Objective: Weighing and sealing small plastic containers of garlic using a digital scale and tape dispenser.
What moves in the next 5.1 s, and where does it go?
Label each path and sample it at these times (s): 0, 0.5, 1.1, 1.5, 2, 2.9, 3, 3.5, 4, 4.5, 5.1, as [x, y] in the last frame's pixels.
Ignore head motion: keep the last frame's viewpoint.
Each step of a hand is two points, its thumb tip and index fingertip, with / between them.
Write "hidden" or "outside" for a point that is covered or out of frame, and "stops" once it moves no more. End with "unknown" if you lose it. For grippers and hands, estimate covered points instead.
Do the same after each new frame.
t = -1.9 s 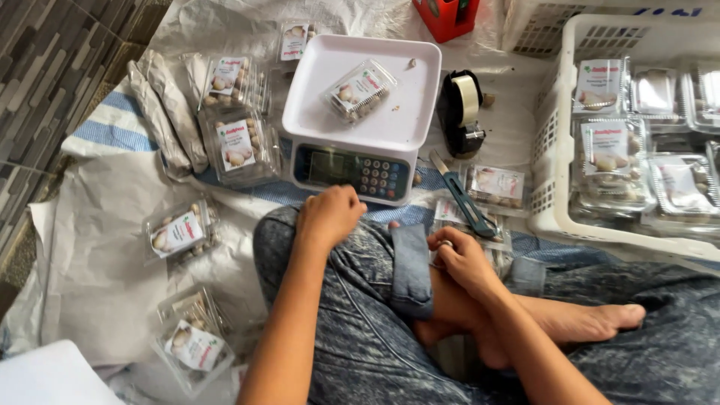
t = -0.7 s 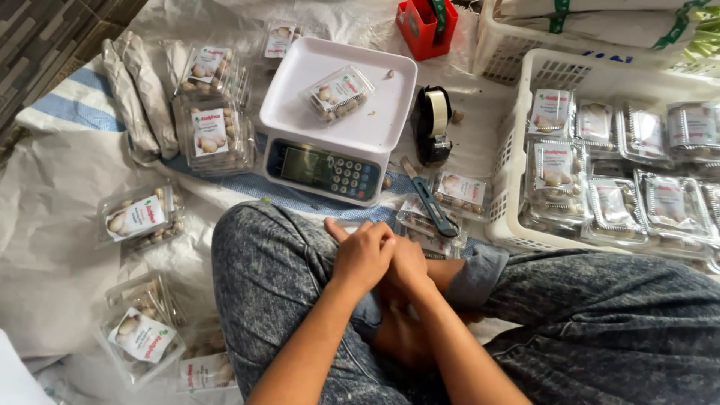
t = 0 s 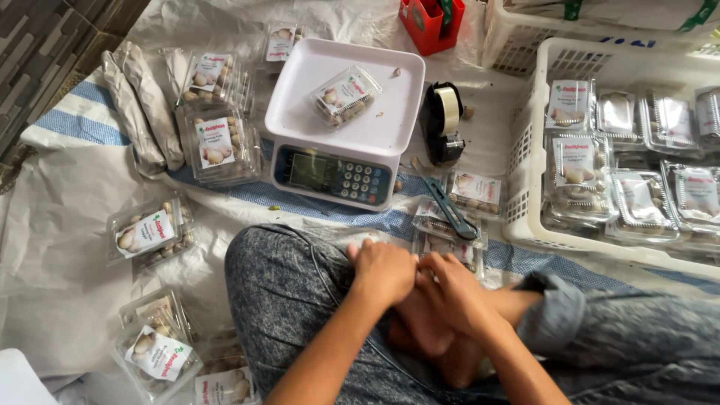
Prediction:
left hand: [417, 255]/[397, 271] [406, 304]/[389, 314] [438, 268]/[425, 273] [336, 134]/[333, 139] [333, 110]/[336, 118] [419, 122]/[415, 136] [447, 143]/[442, 140] [456, 141]/[454, 138] [451, 142]/[453, 135] [448, 147]/[448, 131] [426, 156]/[423, 168]
right hand: [423, 281]/[422, 272] [469, 289]/[460, 277] [492, 243]/[499, 239] [447, 207]/[439, 198] [377, 97]/[375, 111] [481, 121]/[479, 120] [470, 120]/[467, 126] [459, 121]/[460, 124] [463, 143]/[459, 150] [468, 150]/[466, 152] [424, 179]/[422, 144]

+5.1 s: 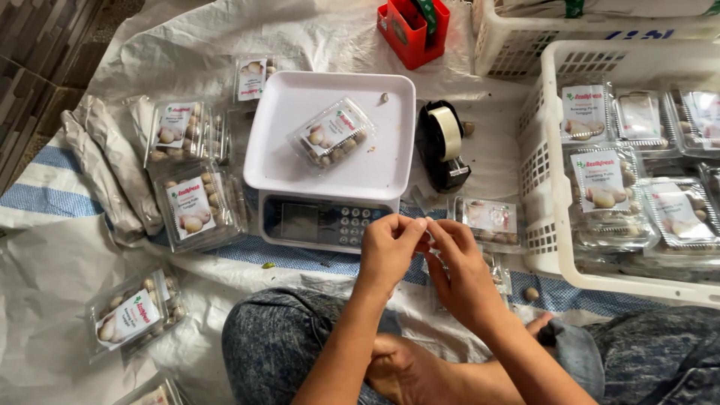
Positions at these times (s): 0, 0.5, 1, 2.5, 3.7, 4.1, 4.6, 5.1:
clear plastic garlic container with label: [333, 135] [333, 135] [333, 135] [318, 140] [329, 143] [336, 140] stops
left hand: [430, 221]/[428, 234] [408, 226]/[409, 235] [295, 178]/[301, 179] [305, 172]/[314, 179] [317, 179]/[318, 184] [327, 176]/[330, 183] stops
right hand: [432, 252]/[425, 215] [444, 223]/[414, 218] [433, 178]/[427, 181] [367, 150]/[366, 153] [364, 172]/[366, 172] [352, 175]/[355, 182] [348, 182]/[349, 186] [345, 174]/[347, 178]

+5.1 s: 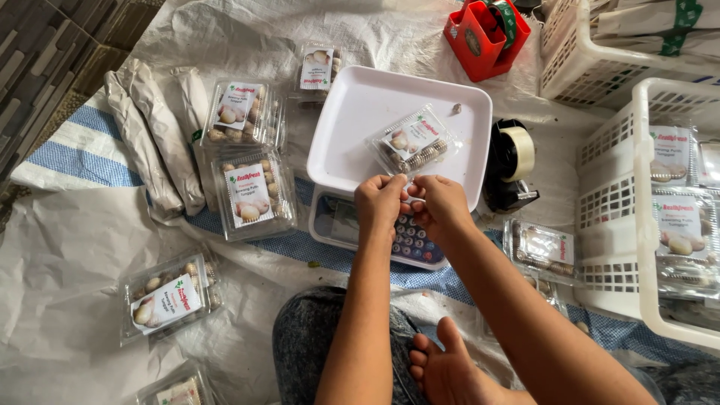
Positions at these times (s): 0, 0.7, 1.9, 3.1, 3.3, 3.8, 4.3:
left hand: [402, 180]/[404, 186] [399, 181]/[402, 186] [398, 183]/[402, 188] [392, 182]/[396, 188] [389, 179]/[392, 184] [386, 175]/[381, 173] [530, 210]/[518, 198]
right hand: [418, 178]/[417, 183] [414, 179]/[414, 177] [410, 180]/[412, 180] [408, 184]/[411, 183] [410, 189]/[410, 187] [571, 161]/[570, 163] [534, 175]/[531, 180]

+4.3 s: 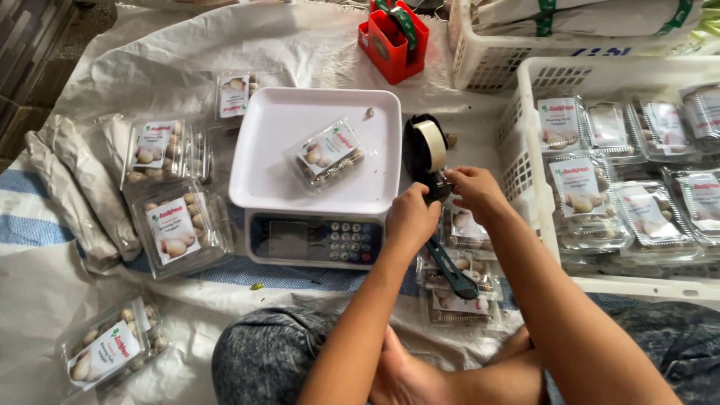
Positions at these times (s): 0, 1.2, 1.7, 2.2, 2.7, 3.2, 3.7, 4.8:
left hand: [435, 206]/[427, 196] [436, 199]/[433, 190] [436, 202]/[429, 197] [428, 213]/[432, 221] [407, 215]/[411, 225] [283, 189]/[270, 190] [302, 194]/[284, 182] [302, 194]/[281, 181]
right hand: [445, 171]/[447, 175] [448, 191]/[447, 199] [460, 199]/[458, 200] [432, 238]/[435, 202] [430, 216]/[425, 218] [374, 189]/[374, 196] [361, 183]/[360, 189] [357, 176]/[346, 170]

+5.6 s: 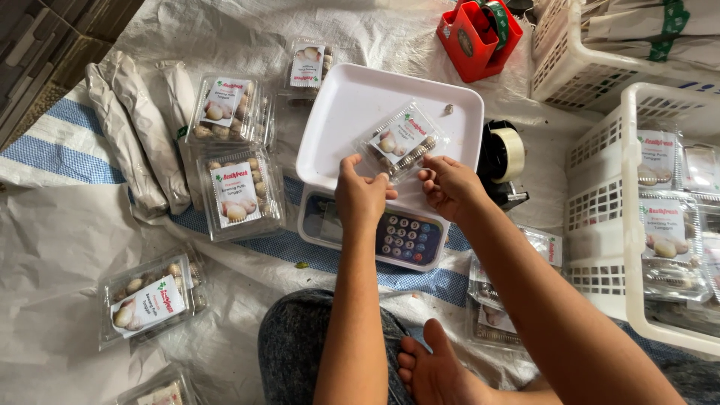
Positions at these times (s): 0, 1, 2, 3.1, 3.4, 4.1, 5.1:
left hand: [383, 177]/[360, 159] [366, 171]/[345, 156] [522, 212]/[514, 195] [513, 208]/[514, 199] [512, 205]/[514, 198] [552, 195]/[545, 216] [516, 221]/[520, 234]
right hand: [426, 157]/[428, 162] [482, 168]/[481, 174] [516, 185]/[514, 187] [522, 204]/[515, 211] [523, 203]/[515, 212] [551, 240]/[562, 197] [523, 225]/[516, 226]

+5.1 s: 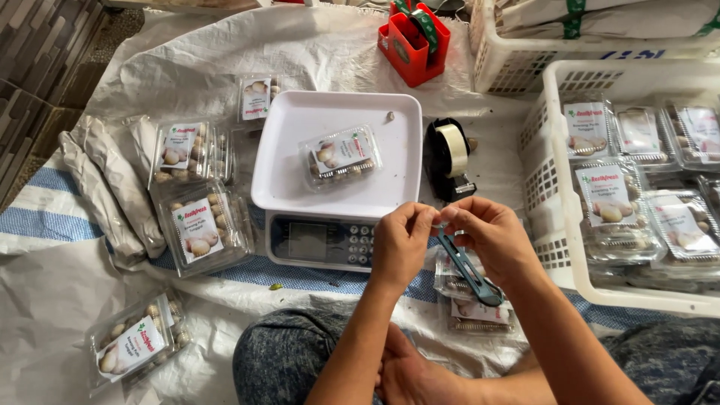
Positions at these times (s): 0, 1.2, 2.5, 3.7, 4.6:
left hand: [433, 208]/[440, 219] [361, 178]/[366, 182] [360, 177]/[363, 182] [361, 179]/[366, 184] [371, 178]/[377, 184]
right hand: [448, 211]/[446, 213] [385, 155]/[385, 159] [380, 162]/[379, 173] [375, 180]/[378, 185] [408, 149]/[408, 161]

